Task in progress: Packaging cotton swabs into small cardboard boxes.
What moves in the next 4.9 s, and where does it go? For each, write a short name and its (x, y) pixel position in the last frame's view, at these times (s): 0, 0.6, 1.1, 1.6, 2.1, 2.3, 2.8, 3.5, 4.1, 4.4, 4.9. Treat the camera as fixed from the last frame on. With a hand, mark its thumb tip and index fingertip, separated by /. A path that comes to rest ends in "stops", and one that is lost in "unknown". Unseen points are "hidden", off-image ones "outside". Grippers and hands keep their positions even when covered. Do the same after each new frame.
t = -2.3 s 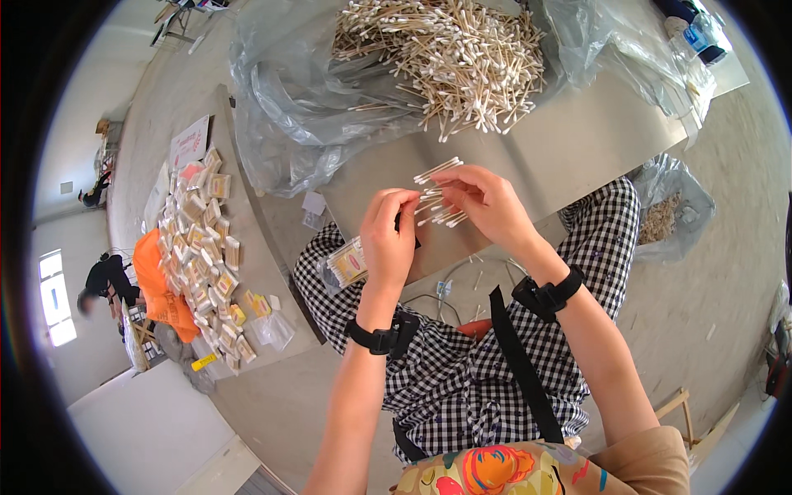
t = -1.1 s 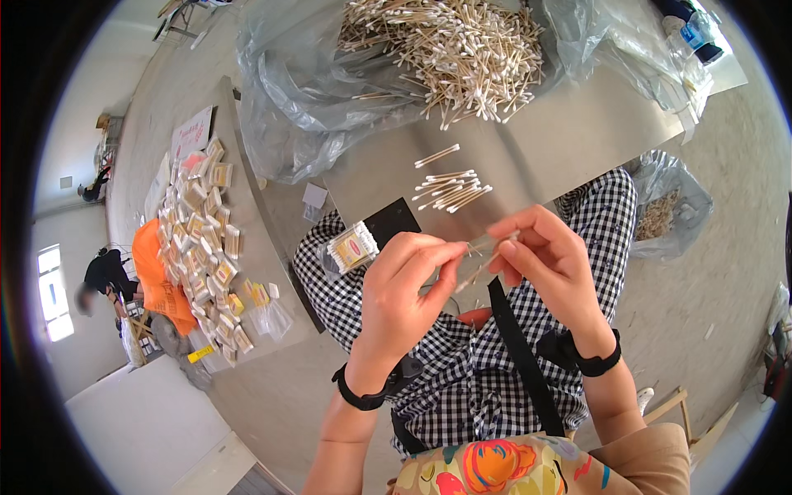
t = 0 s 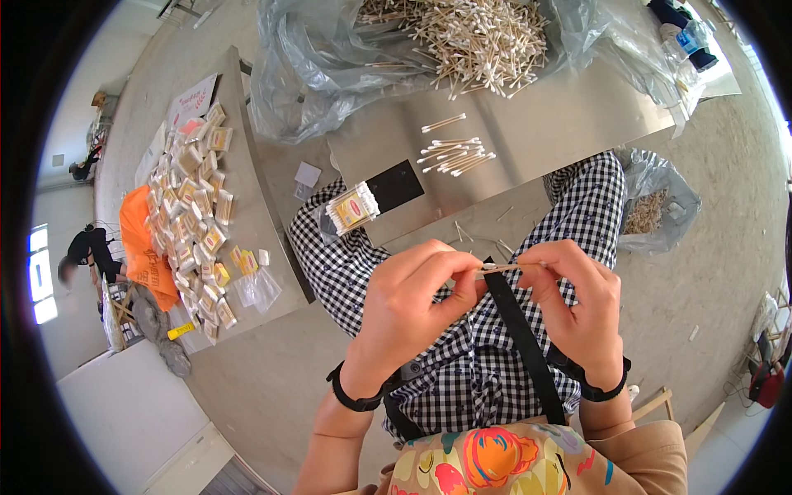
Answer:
bunch of cotton swabs: (455, 156) (455, 156) (455, 156) (462, 154) (467, 137) (465, 127) (474, 162) (475, 160) (465, 153) stops
wooden cotton swab: (505, 267) (524, 261) (601, 213) hidden hidden hidden hidden hidden hidden hidden hidden
wooden cotton swab: (497, 270) (485, 230) (477, 210) hidden hidden hidden hidden hidden hidden hidden hidden
wooden cotton swab: hidden hidden hidden hidden hidden hidden (470, 148) (521, 140) hidden hidden hidden
left hand: (468, 275)/(470, 265) (475, 286)/(484, 248) (467, 220)/(463, 213) (455, 182)/(449, 177) (488, 160)/(437, 113) (487, 148)/(434, 99) (489, 187)/(445, 136) (499, 184)/(445, 133) (415, 160)/(381, 138) (387, 158)/(379, 144) (413, 147)/(405, 129)
right hand: (531, 269)/(529, 264) (545, 264)/(541, 257) (626, 220)/(623, 216) (663, 175)/(662, 157) (506, 142)/(503, 127) (518, 138)/(516, 124) (486, 149)/(481, 141) (549, 142)/(550, 139) (666, 157)/(663, 147) (525, 126)/(515, 114) (504, 134)/(492, 117)

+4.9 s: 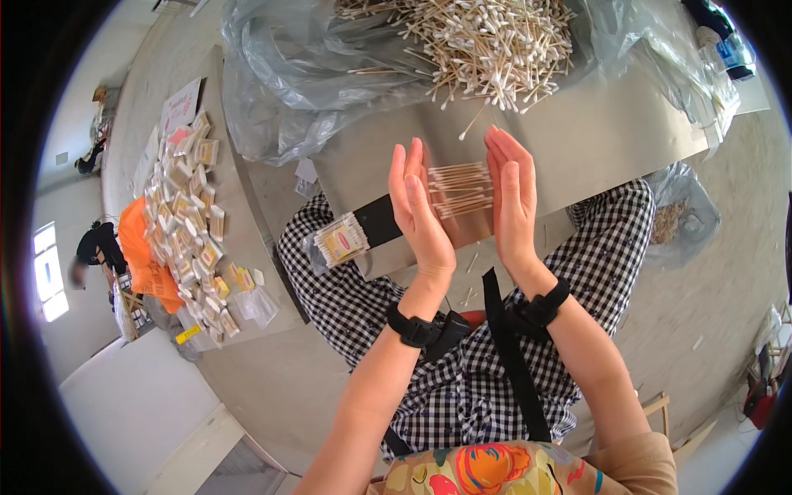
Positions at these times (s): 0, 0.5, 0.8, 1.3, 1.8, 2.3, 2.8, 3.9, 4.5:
bunch of cotton swabs: (460, 189) (465, 190) (464, 190) (464, 195) (467, 177) (459, 166) (468, 180) (463, 196) (467, 195)
left hand: (404, 177)/(398, 146) (411, 186)/(405, 153) (417, 188)/(409, 155) (412, 183)/(405, 151) (501, 221)/(445, 160) (494, 212)/(439, 150) (496, 221)/(448, 159) (402, 200)/(390, 161) (490, 234)/(434, 181)
right hand: (513, 159)/(500, 132) (519, 164)/(502, 136) (517, 164)/(500, 137) (517, 158)/(489, 134) (554, 151)/(525, 128) (514, 158)/(506, 137) (504, 164)/(499, 148) (555, 150)/(524, 128) (502, 167)/(502, 160)

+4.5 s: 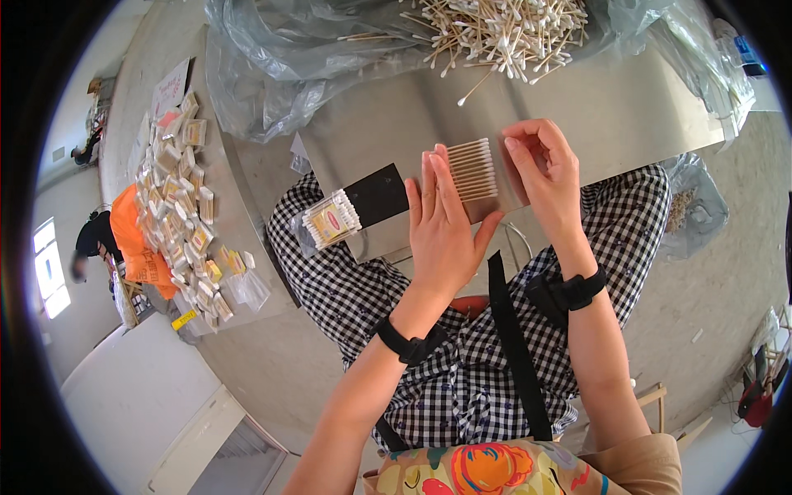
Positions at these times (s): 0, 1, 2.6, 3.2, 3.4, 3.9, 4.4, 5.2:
wooden cotton swab: (474, 88) (474, 88) (482, 102) (411, 92) stops
right hand: (509, 141)/(508, 134) (490, 156)/(485, 152) (494, 115)/(495, 97) (507, 97)/(502, 75) (500, 103)/(493, 82) (506, 100)/(502, 77) (495, 122)/(490, 112) (494, 124)/(487, 111)

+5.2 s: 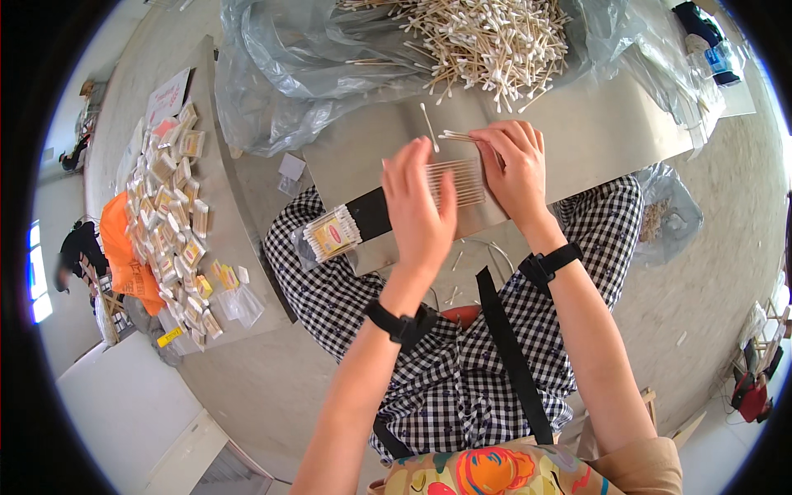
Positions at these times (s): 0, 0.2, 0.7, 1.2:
few wooden cotton swabs: (459, 136) (447, 151) hidden hidden
left hand: (452, 175)/(430, 138) (419, 133)/(406, 109) (441, 149)/(444, 127) (395, 154)/(403, 128)
right hand: (483, 146)/(477, 134) (476, 157)/(465, 146) (493, 142)/(491, 124) (489, 141)/(476, 120)

